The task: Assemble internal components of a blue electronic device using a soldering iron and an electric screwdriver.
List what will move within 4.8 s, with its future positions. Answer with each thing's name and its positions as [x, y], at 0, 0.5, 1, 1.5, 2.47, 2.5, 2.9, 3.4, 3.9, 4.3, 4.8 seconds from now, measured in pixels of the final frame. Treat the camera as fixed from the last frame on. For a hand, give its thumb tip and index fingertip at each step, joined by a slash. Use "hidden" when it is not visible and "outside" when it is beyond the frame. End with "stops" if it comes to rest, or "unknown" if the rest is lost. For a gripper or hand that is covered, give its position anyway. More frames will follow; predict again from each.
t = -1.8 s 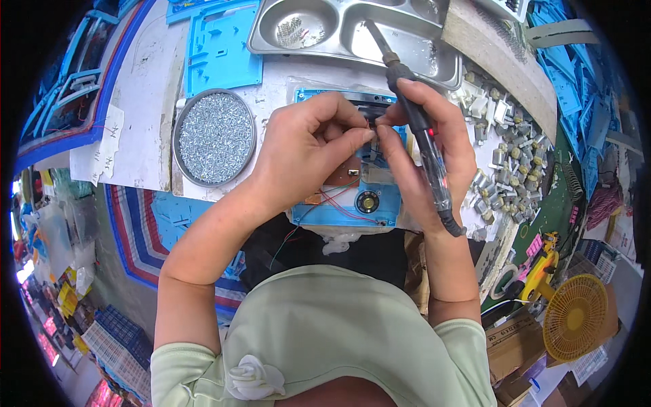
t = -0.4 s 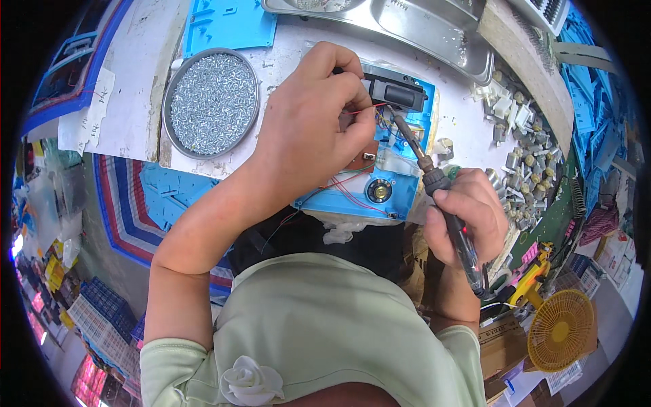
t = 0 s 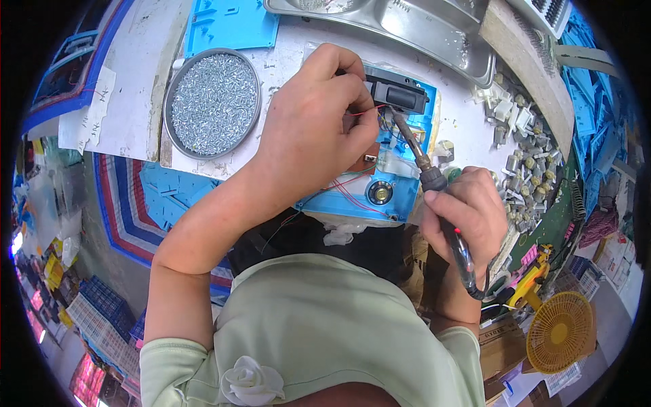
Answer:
soldering iron: [439, 193] [448, 199] [449, 199] [455, 192] [496, 189] [495, 190] [488, 193] [488, 194] [485, 196] [453, 201] [454, 200]
left hand: [364, 113]/[359, 107] [365, 112]/[359, 106] [368, 112]/[355, 107] [367, 125]/[356, 118] [381, 138]/[388, 129] [378, 138]/[385, 129] [366, 136]/[377, 126] [367, 151]/[382, 143] [360, 120]/[366, 113] [364, 112]/[360, 107] [364, 119]/[369, 113]
right hand: [426, 197]/[429, 191] [431, 200]/[441, 195] [432, 198]/[442, 193] [435, 197]/[450, 188] [475, 200]/[501, 184] [476, 200]/[501, 185] [468, 204]/[494, 189] [466, 204]/[492, 189] [464, 206]/[490, 193] [435, 207]/[453, 193] [437, 207]/[454, 195]

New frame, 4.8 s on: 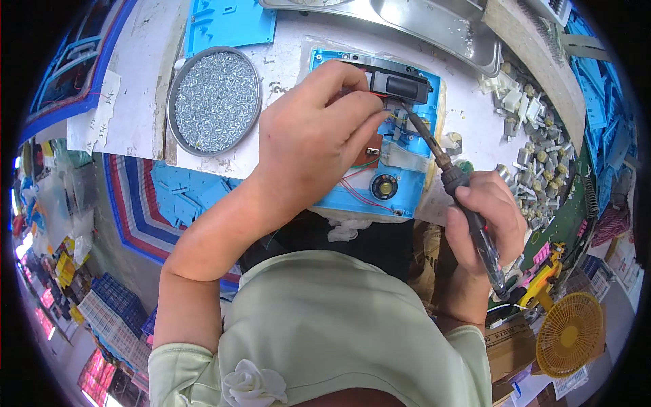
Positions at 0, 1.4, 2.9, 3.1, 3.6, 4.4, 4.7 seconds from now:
soldering iron: [461, 194] [452, 180] [464, 193] [480, 207] [484, 153] [480, 248] [464, 240]
left hand: [365, 111]/[370, 105] [367, 103]/[365, 103] [366, 105]/[363, 104] [366, 136]/[367, 131] [389, 147]/[394, 136] [369, 171]/[381, 164] [366, 170]/[381, 163]
right hand: [444, 201]/[461, 188] [432, 187]/[446, 168] [446, 200]/[463, 184] [464, 217]/[486, 203] [440, 173]/[479, 136] [471, 256]/[479, 241] [452, 242]/[459, 231]

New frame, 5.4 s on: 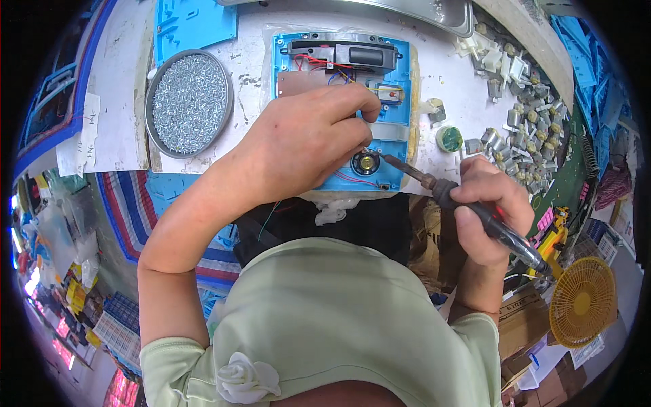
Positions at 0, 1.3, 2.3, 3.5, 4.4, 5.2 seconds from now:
soldering iron: [463, 205] [456, 199] [491, 205] [465, 199] [554, 225] [606, 200]
left hand: [350, 147]/[360, 138] [346, 146]/[356, 137] [343, 146]/[355, 135] [349, 146]/[356, 139] [341, 148]/[350, 137] [315, 147]/[325, 120]
right hand: [454, 208]/[458, 191] [442, 204]/[448, 186] [461, 211]/[467, 194] [446, 204]/[452, 187] [548, 226]/[549, 210] [568, 195]/[563, 168]

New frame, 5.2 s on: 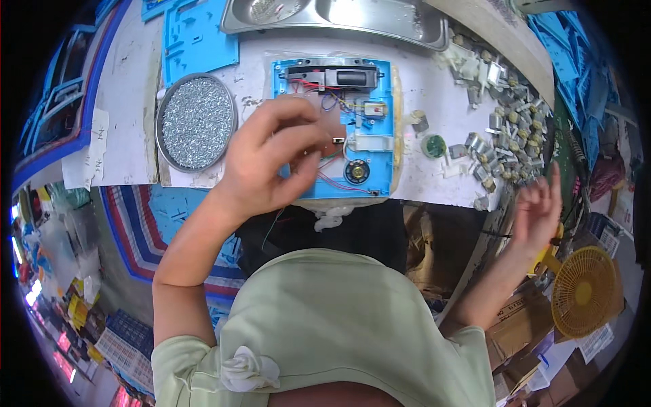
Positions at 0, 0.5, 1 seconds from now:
left hand: [314, 160]/[323, 135] [343, 149]/[363, 126] [351, 134]/[368, 114]
right hand: [556, 187]/[550, 163] [385, 112]/[405, 115] [389, 109]/[403, 111]

